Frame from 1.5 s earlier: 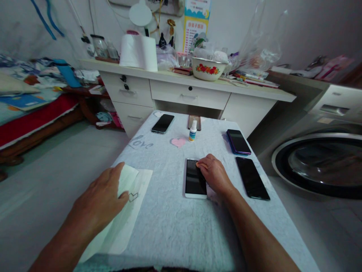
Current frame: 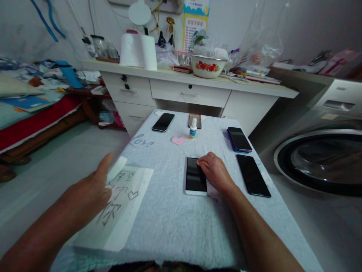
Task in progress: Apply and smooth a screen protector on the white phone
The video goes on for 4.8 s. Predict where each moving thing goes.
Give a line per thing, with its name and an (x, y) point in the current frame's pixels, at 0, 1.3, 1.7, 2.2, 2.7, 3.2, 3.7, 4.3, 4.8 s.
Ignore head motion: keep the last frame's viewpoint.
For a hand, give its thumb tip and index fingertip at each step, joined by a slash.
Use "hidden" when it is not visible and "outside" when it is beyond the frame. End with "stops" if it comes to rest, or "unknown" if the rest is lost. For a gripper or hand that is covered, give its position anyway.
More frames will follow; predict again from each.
folded white paper with handwriting: (113, 208) (112, 204) (113, 204) (123, 208) (114, 206) (111, 200) stops
left hand: (112, 181)/(110, 156) (113, 169)/(108, 150) (117, 174)/(116, 154) (130, 188)/(137, 166) (131, 187)/(140, 169) (143, 185)/(147, 171) (170, 172)/(177, 163) (188, 154)/(192, 153) (188, 149)/(193, 146)
right hand: (200, 162)/(197, 164) (201, 162)/(198, 164) (201, 162)/(198, 164) (205, 159)/(201, 161) (203, 157)/(201, 160) (202, 156)/(199, 159) (199, 156)/(197, 158) (203, 158)/(201, 160) (204, 156)/(201, 159)

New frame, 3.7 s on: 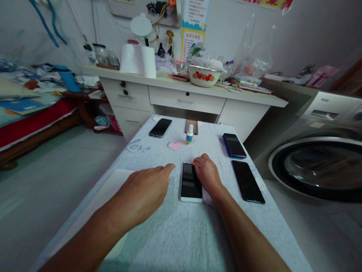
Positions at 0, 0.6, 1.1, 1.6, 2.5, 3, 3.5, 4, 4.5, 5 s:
left hand: (166, 179)/(173, 169) (184, 160)/(187, 159) (184, 155)/(189, 152) (183, 154)/(188, 151) (184, 156)/(189, 155) (193, 165)/(192, 159) (188, 198)/(195, 157) (189, 202)/(196, 160) (190, 200)/(196, 158) (194, 192)/(195, 155)
right hand: (195, 162)/(193, 164) (198, 164)/(196, 166) (199, 162)/(197, 165) (190, 161)/(189, 164) (202, 163)/(199, 166) (201, 165)/(199, 167) (202, 161)/(199, 164) (202, 163)/(200, 166) (201, 171)/(199, 173) (202, 163)/(200, 164)

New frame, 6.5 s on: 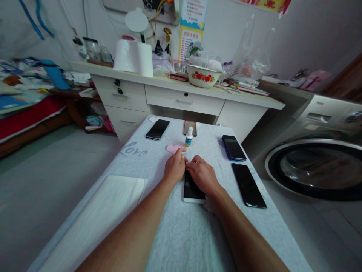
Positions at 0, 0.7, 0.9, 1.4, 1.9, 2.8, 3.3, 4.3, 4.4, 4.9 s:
right hand: (189, 168)/(185, 170) (189, 165)/(187, 166) (189, 169)/(185, 171) (189, 182)/(184, 185) (190, 175)/(186, 177) (190, 166)/(186, 165) (191, 165)/(188, 167) stops

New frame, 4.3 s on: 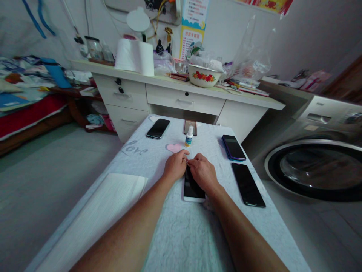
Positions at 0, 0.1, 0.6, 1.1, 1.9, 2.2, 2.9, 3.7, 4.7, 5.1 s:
right hand: (190, 163)/(188, 164) (190, 163)/(188, 165) (192, 163)/(190, 165) (191, 166)/(189, 168) (200, 164)/(198, 166) (196, 162)/(195, 164) (193, 164)/(190, 165) (196, 165)/(194, 168) (190, 163)/(188, 165) (194, 164)/(191, 165)

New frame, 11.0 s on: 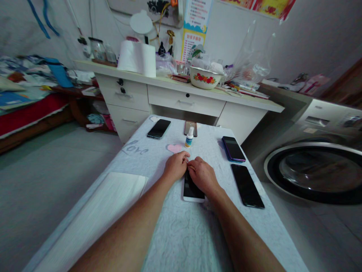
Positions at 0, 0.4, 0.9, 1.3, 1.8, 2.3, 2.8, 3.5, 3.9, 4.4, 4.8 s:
right hand: (190, 167)/(187, 167) (191, 167)/(187, 169) (193, 166)/(190, 168) (199, 165)/(196, 167) (203, 165)/(200, 167) (204, 164)/(201, 167) (200, 164)/(198, 167) (194, 163)/(193, 168) stops

